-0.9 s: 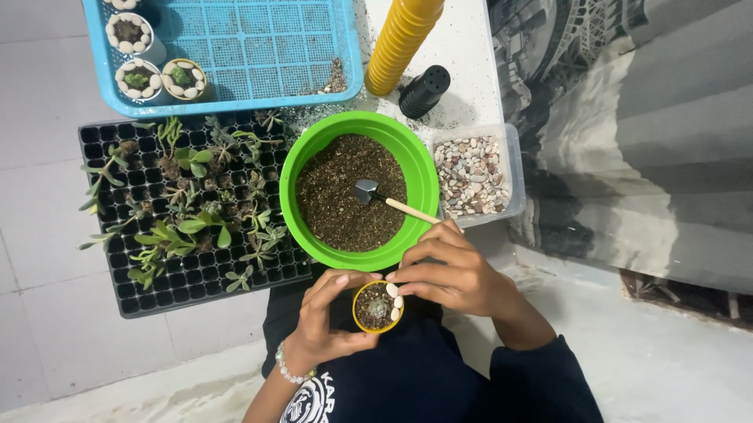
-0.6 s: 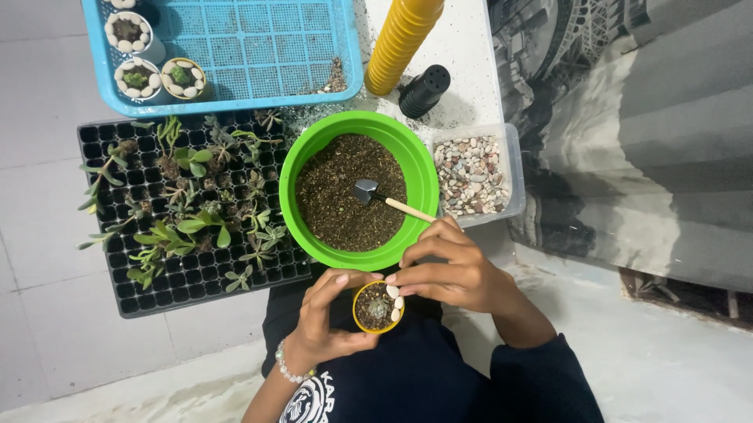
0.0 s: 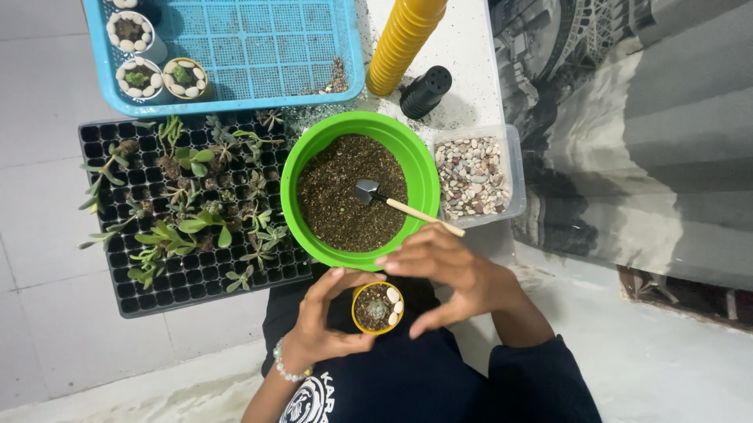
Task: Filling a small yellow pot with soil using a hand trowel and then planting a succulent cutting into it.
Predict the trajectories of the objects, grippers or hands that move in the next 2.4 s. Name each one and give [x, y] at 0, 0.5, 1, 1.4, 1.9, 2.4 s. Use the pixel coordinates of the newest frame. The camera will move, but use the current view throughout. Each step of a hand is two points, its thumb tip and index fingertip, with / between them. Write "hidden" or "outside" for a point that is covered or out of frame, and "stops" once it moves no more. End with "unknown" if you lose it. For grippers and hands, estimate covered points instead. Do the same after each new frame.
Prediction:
small yellow pot with succulent: [378, 308] [373, 294] [367, 270] [352, 268] [362, 279] [364, 284]
left hand: [380, 330]/[341, 269] [382, 317]/[353, 254] [379, 287]/[334, 246] [363, 285]/[317, 243] [371, 297]/[333, 249] [369, 302]/[335, 251]
right hand: [413, 341]/[389, 266] [381, 314]/[384, 279] [359, 289]/[384, 263] [513, 197]/[522, 187] [455, 198]/[453, 190] [473, 209]/[476, 204]

